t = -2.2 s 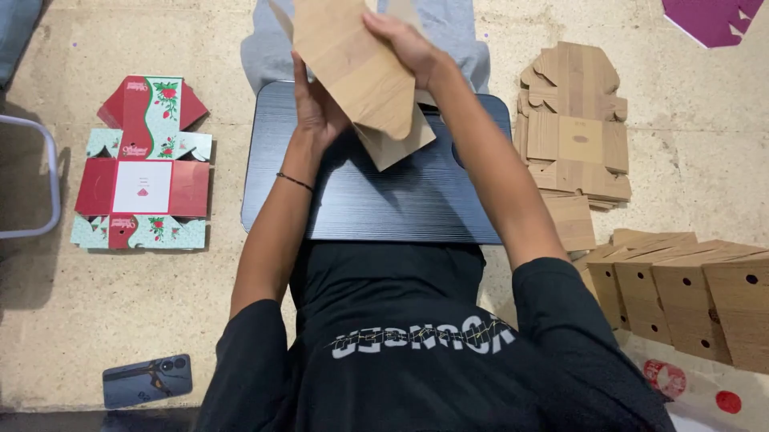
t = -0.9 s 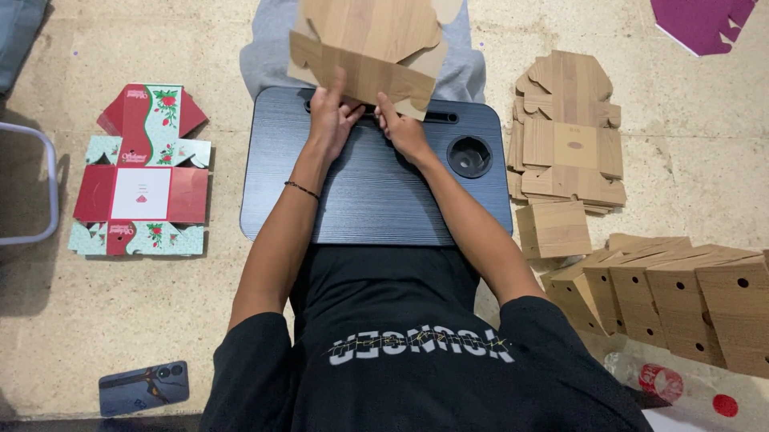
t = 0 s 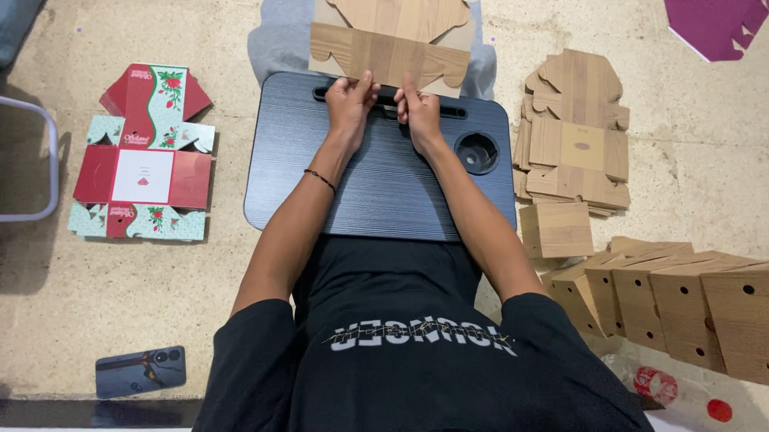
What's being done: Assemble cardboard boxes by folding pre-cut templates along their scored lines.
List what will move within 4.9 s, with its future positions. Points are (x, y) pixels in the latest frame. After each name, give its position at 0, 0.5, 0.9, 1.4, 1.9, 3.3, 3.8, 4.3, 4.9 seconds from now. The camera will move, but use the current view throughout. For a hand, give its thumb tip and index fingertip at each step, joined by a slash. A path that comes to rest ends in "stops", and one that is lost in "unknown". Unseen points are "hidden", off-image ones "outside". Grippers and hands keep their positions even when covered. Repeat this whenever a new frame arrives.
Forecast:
wood-grain cardboard box template: (390, 42) (393, 41) (398, 42) (395, 42) (350, 41) (391, 87) (389, 87) (379, 82) (366, 86)
left hand: (369, 71)/(367, 80) (354, 66)/(366, 80) (379, 77)/(378, 84) (356, 67)/(367, 79) (318, 63)/(327, 53) (389, 91)/(330, 29) (371, 79)/(336, 35) (342, 68)/(339, 41) (334, 65)/(335, 72)
right hand: (405, 74)/(395, 100) (409, 75)/(391, 99) (401, 78)/(388, 98) (403, 78)/(390, 93) (391, 97)/(392, 79) (453, 62)/(403, 72) (428, 69)/(407, 73) (460, 65)/(433, 62) (401, 100)/(410, 111)

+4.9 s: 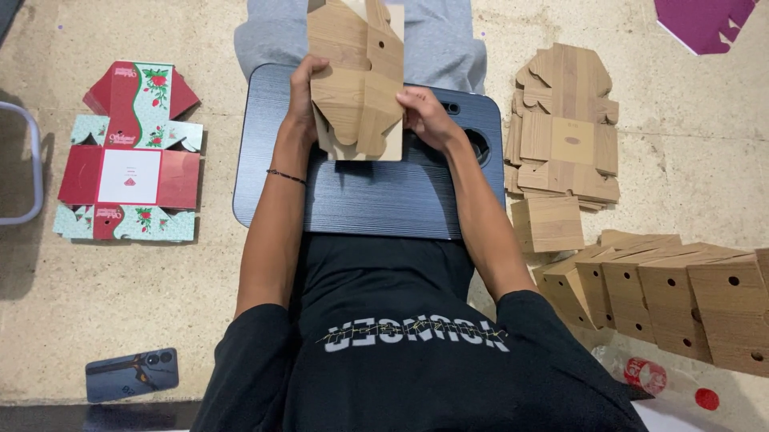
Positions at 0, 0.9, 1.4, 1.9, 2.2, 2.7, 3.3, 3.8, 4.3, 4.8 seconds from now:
wood-grain cardboard box template: (358, 82) (404, 38) (396, 36) (384, 40) (385, 39) (385, 35) (389, 39) (365, 98) (370, 105) (369, 110)
left hand: (325, 61)/(326, 68) (357, 62)/(376, 58) (370, 68)/(369, 75) (375, 70)/(379, 89) (377, 72)/(381, 86) (368, 64)/(386, 81) (382, 80)/(377, 72) (339, 57)/(343, 47) (333, 62)/(336, 55) (323, 42)/(287, 13)
right hand: (394, 95)/(404, 107) (400, 74)/(399, 102) (400, 74)/(391, 94) (392, 81)/(385, 98) (397, 77)/(390, 96) (411, 69)/(386, 90) (420, 62)/(414, 59) (396, 79)/(410, 52) (418, 85)/(406, 53) (426, 84)/(418, 80)

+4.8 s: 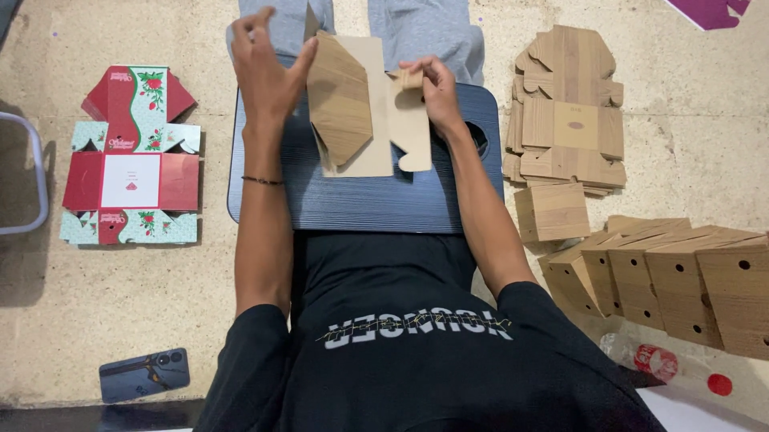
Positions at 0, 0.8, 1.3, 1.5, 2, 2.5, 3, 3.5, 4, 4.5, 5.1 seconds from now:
wood-grain cardboard box template: (363, 106) (341, 129) (321, 131) (309, 133) (307, 137) (304, 139) (305, 139) (311, 138) (316, 124) (320, 135) (342, 141)
left hand: (311, 39)/(274, 10) (338, 197)/(318, 120) (212, 143)/(209, 108) (180, 166)/(141, 148) (386, 89)/(385, 85) (376, 87)/(374, 92) (384, 92)/(375, 95) (340, 49)/(307, 37) (345, 77)/(345, 85) (371, 93)/(367, 97) (366, 97)/(364, 101)
right hand: (420, 76)/(412, 73) (390, 95)/(377, 80) (384, 82)/(375, 84) (391, 79)/(397, 94) (393, 84)/(401, 97) (390, 81)/(407, 98) (388, 86)/(401, 99) (389, 81)/(392, 98) (408, 67)/(405, 82) (385, 91)/(397, 106) (392, 97)/(399, 108)

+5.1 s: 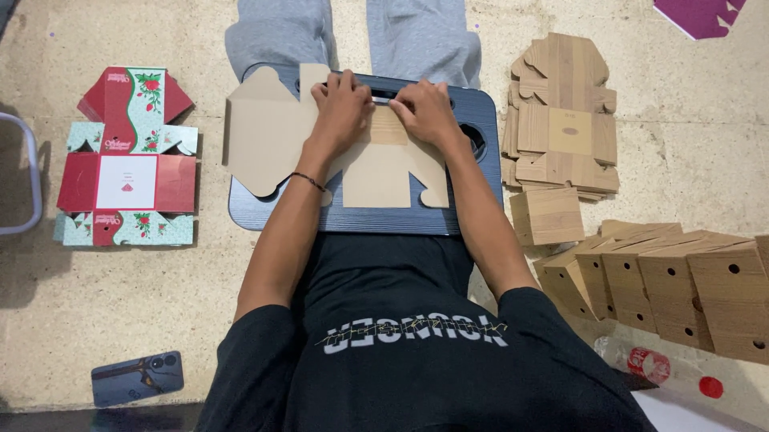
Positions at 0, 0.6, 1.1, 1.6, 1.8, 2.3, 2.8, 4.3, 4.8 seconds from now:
wood-grain cardboard box template: (342, 144) (348, 143) (351, 144) (357, 132) (360, 129) (360, 133) (360, 138) (381, 161) (382, 159)
left hand: (366, 100)/(364, 105) (367, 93)/(356, 100) (373, 97)/(360, 102) (333, 54)/(321, 44) (335, 48)/(340, 83) (321, 48)/(325, 47) (338, 92)/(341, 95) (352, 110)/(343, 98) (312, 103)/(305, 109)
right hand: (392, 100)/(399, 111) (388, 101)/(403, 112) (381, 100)/(390, 110) (402, 87)/(408, 96) (407, 85)/(411, 94) (406, 87)/(409, 94) (399, 90)/(405, 98) (364, 110)/(373, 116) (368, 103)/(375, 115)

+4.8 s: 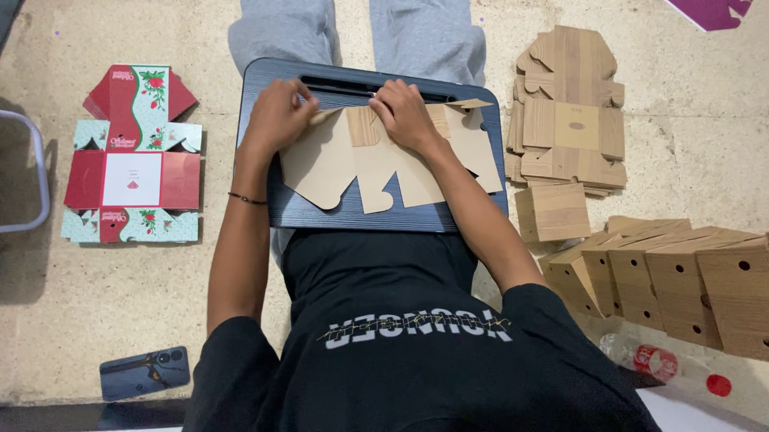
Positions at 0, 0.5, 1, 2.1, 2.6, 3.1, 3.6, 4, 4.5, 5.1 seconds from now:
wood-grain cardboard box template: (387, 156) (395, 159) (397, 159) (328, 153) (352, 154) (348, 157) (340, 160) (339, 157) (336, 155) (332, 156)
left hand: (316, 99)/(309, 106) (338, 117)/(335, 118) (326, 117)/(320, 125) (242, 133)/(243, 130) (289, 131)/(282, 109) (407, 203)/(406, 175) (424, 203)/(423, 180) (428, 225)/(434, 201) (429, 227)/(428, 197) (429, 230)/(426, 193)
right hand: (372, 99)/(380, 111) (344, 110)/(359, 117) (344, 113)/(359, 123) (414, 137)/(431, 104) (427, 183)/(458, 148) (438, 167)/(441, 168) (436, 181)/(444, 169) (438, 207)/(438, 200) (441, 213)/(449, 202) (428, 206)/(438, 195)

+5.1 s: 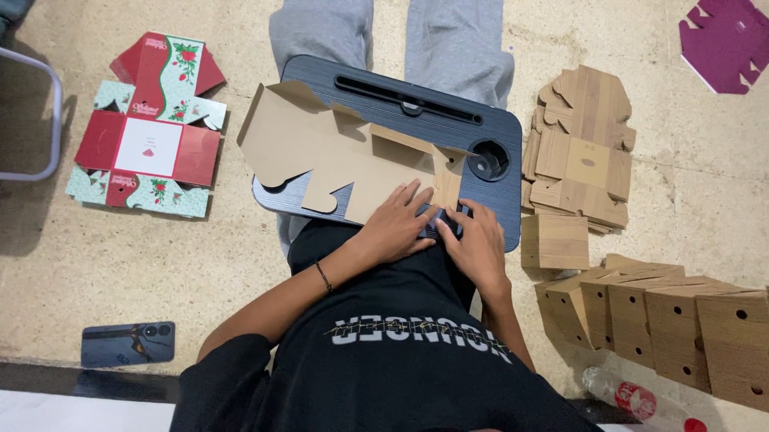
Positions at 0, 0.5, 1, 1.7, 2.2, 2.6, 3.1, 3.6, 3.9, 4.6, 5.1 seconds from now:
wood-grain cardboard box template: (351, 158) (351, 158) (349, 158) (351, 163) (353, 165) (356, 169) (366, 170) (367, 174) (372, 174) stops
left hand: (433, 244)/(436, 208) (424, 242)/(435, 203) (418, 244)/(419, 205) (414, 181)/(412, 181) (409, 208)/(409, 184) (422, 236)/(410, 190) (428, 232)/(413, 184) (415, 246)/(409, 200) (412, 243)/(411, 205) (396, 247)/(400, 211) (391, 237)/(387, 203)
right hand: (437, 221)/(447, 212) (427, 225)/(436, 213) (440, 224)/(449, 218) (414, 209)/(433, 190) (430, 209)/(440, 186) (412, 226)/(413, 194) (415, 224)/(415, 191) (412, 235)/(414, 202) (410, 233)/(415, 208) (409, 244)/(412, 210) (412, 242)/(419, 212)

